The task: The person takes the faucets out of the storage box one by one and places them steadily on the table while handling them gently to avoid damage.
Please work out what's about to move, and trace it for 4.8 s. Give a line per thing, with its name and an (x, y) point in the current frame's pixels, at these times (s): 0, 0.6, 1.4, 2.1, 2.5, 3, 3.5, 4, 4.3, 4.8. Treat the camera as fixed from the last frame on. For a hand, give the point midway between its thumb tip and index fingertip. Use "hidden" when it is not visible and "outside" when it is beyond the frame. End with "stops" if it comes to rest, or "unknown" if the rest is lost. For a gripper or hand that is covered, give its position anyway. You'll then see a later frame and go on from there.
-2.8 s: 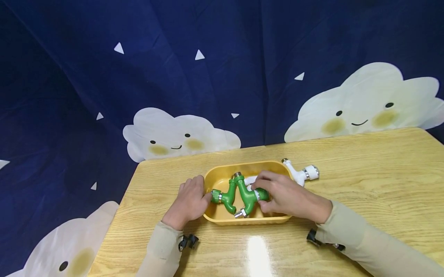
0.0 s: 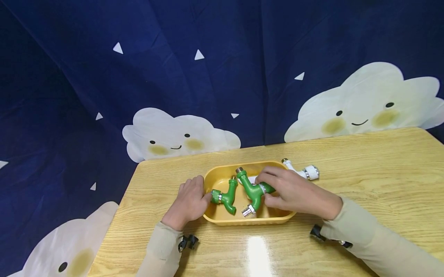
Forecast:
green faucet with chrome nozzle: (254, 192) (257, 189) (259, 187) (262, 186) (263, 186) (265, 183) (270, 178) (275, 174) (277, 171) (281, 169)
right hand: (264, 189) (267, 188) (270, 186) (272, 184) (274, 184) (276, 182) (280, 177) (285, 171) (287, 170) (290, 168)

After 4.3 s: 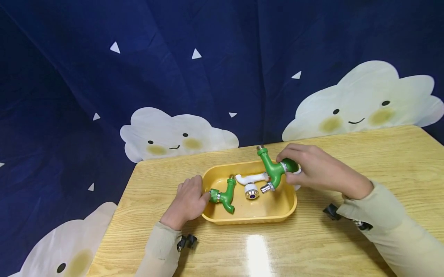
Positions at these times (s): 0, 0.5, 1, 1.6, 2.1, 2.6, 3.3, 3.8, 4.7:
green faucet with chrome nozzle: (275, 170) (279, 168) (281, 166) (285, 164) (285, 164) (285, 162) (294, 163) (301, 163) (305, 165)
right hand: (285, 169) (288, 166) (290, 165) (294, 165) (294, 165) (294, 163) (301, 164) (310, 164) (315, 166)

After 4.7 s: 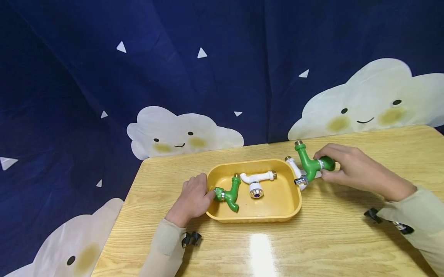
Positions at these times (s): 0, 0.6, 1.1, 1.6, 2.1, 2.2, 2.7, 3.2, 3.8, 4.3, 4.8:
green faucet with chrome nozzle: (312, 165) (315, 166) (320, 166) (325, 165) (328, 165) (329, 165) (330, 167) stops
right hand: (321, 167) (325, 167) (330, 166) (334, 165) (336, 165) (337, 165) (338, 166) (338, 168) (335, 168) (330, 163) (319, 162)

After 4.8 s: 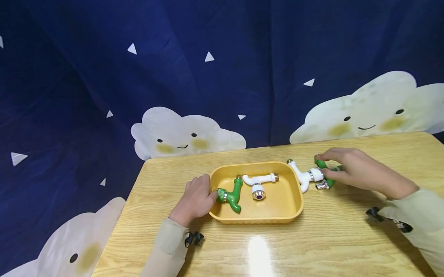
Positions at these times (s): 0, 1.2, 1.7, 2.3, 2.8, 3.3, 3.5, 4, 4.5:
right hand: (320, 166) (290, 172) (281, 176) (271, 177) (268, 179) (265, 182) stops

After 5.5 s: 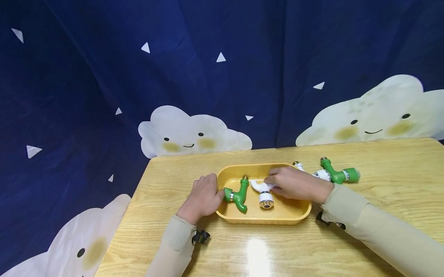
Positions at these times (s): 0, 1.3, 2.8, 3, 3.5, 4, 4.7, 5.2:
white faucet with chrome cap: (264, 190) (272, 184) (292, 174) (296, 172) (305, 169) (307, 168) stops
right hand: (271, 187) (278, 181) (298, 171) (303, 170) (311, 168) (313, 167) (316, 168) (318, 168)

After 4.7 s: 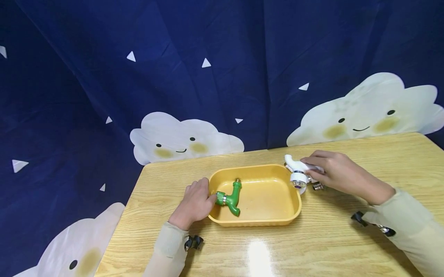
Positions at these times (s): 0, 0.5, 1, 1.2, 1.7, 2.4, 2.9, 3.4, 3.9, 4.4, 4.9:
white faucet with chrome cap: (299, 168) (299, 168) (302, 165) (303, 165) (307, 162) (312, 156) (316, 154) (320, 153) (322, 153) (326, 153) (330, 152)
right hand: (305, 167) (307, 167) (310, 166) (310, 166) (314, 163) (320, 157) (324, 156) (327, 155) (330, 155) (333, 156) (336, 155)

